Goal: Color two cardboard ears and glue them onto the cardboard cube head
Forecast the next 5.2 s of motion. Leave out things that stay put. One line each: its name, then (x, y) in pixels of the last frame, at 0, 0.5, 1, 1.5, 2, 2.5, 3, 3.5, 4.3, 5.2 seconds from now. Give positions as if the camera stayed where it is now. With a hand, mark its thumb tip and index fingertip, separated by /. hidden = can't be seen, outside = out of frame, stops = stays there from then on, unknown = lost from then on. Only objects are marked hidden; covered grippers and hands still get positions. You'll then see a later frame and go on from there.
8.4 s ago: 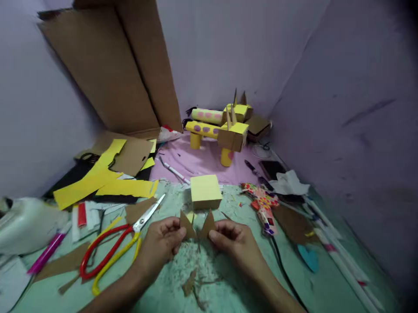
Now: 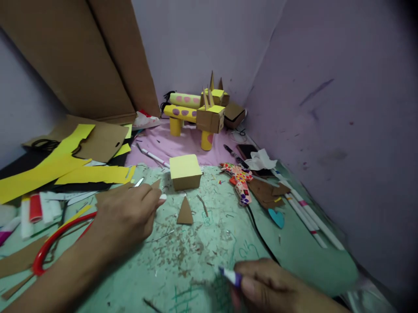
white marker with purple band: (234, 278) (202, 201) (206, 209) (208, 220) (231, 214) (211, 209) (244, 207) (230, 228) (225, 228) (222, 234)
small white marker cap: (162, 198) (147, 201) stops
left hand: (155, 202)/(153, 202) (173, 221)/(174, 228) (184, 220)/(187, 227) (181, 218)/(181, 237) (182, 217)/(180, 237) (186, 228)/(180, 248) (186, 226)/(181, 242) (188, 227)/(187, 239) (188, 229)/(180, 247) (186, 233)/(181, 244)
right hand: (241, 274)/(243, 298) (193, 218)/(197, 215) (184, 215)/(191, 213) (207, 211)/(197, 206) (223, 209)/(216, 200) (186, 212)/(198, 202) (229, 204)/(221, 199) (212, 222)/(208, 225) (210, 225)/(203, 222) (203, 231)/(199, 234)

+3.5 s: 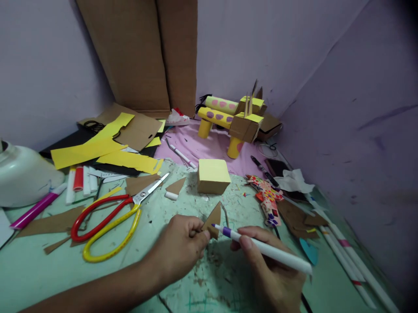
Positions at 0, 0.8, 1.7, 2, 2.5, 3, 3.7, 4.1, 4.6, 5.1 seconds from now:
brown cardboard triangle ear: (214, 221) (213, 224) (216, 221) (216, 221) (216, 228) stops
white marker with purple band: (263, 248) (258, 246) (253, 251) (252, 251) (268, 244) (268, 242) (271, 242) (273, 240) (274, 239) (270, 243)
left hand: (210, 233)/(207, 245) (210, 235)/(202, 252) (207, 238)/(203, 248) (208, 238)/(202, 249) (213, 239)/(200, 254) (212, 240)/(200, 255) (212, 241)/(201, 256) stops
right hand: (240, 235)/(236, 237) (238, 237)/(233, 233) (231, 242)/(226, 244) (231, 242)/(225, 245) (244, 232)/(238, 232) (245, 230)/(238, 232) (249, 228)/(242, 230) (251, 225)/(247, 225) (251, 226)/(248, 224) (249, 228)/(243, 232)

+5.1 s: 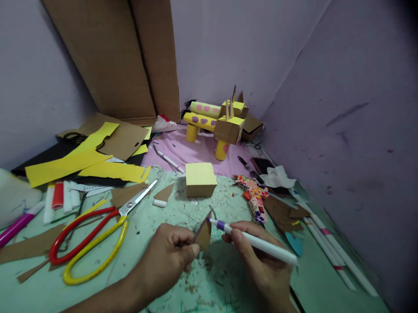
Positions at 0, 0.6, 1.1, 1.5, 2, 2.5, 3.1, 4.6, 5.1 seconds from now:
brown cardboard triangle ear: (204, 234) (204, 233) (204, 233) (205, 230) (204, 230) (205, 228) (204, 229) (200, 236) (194, 250)
white marker with purple band: (253, 241) (252, 242) (251, 242) (242, 249) (242, 248) (238, 250) (245, 245) (229, 245) (251, 233)
left hand: (200, 249)/(188, 265) (201, 246)/(189, 265) (200, 246)/(188, 262) (202, 245)/(192, 261) (201, 247)/(192, 260) (197, 246)/(191, 258) (199, 244)/(191, 258) (208, 243)/(202, 246) (200, 246)/(197, 246)
right hand: (234, 229)/(229, 233) (231, 232)/(226, 235) (230, 231)/(225, 235) (222, 241)/(217, 246) (222, 240)/(217, 245) (218, 243)/(214, 248) (224, 238)/(219, 243) (203, 248)/(211, 233) (244, 227)/(236, 225)

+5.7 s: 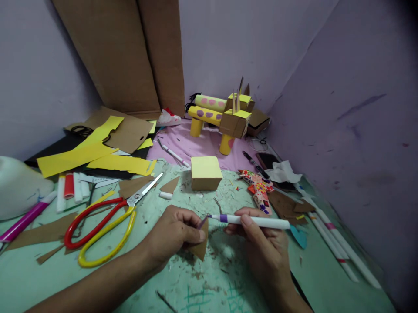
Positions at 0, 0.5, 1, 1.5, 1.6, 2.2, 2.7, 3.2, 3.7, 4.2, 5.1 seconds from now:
white marker with purple band: (251, 221) (252, 224) (253, 225) (254, 226) (252, 226) (250, 228) (250, 228) (249, 228) (249, 231) (249, 231) (260, 235)
right hand: (243, 216)/(235, 216) (245, 219)/(236, 220) (245, 219)/(237, 221) (244, 220)/(236, 222) (243, 220)/(234, 221) (242, 223)/(235, 229) (241, 221)/(235, 228) (240, 222)/(233, 229) (238, 224)/(233, 232) (238, 225)/(232, 232) (254, 227)/(244, 232)

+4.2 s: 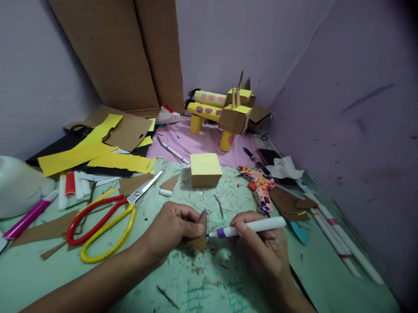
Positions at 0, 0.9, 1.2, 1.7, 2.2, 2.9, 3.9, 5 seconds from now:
white marker with purple band: (248, 228) (260, 231) (256, 236) (254, 242) (251, 247) (255, 249) (254, 247) (253, 245)
right hand: (237, 221)/(232, 229) (253, 223)/(243, 228) (239, 231)/(238, 231) (237, 236)/(233, 234) (234, 240)/(232, 246) (238, 242)/(234, 248) (236, 242)/(234, 248) (234, 237)/(232, 243)

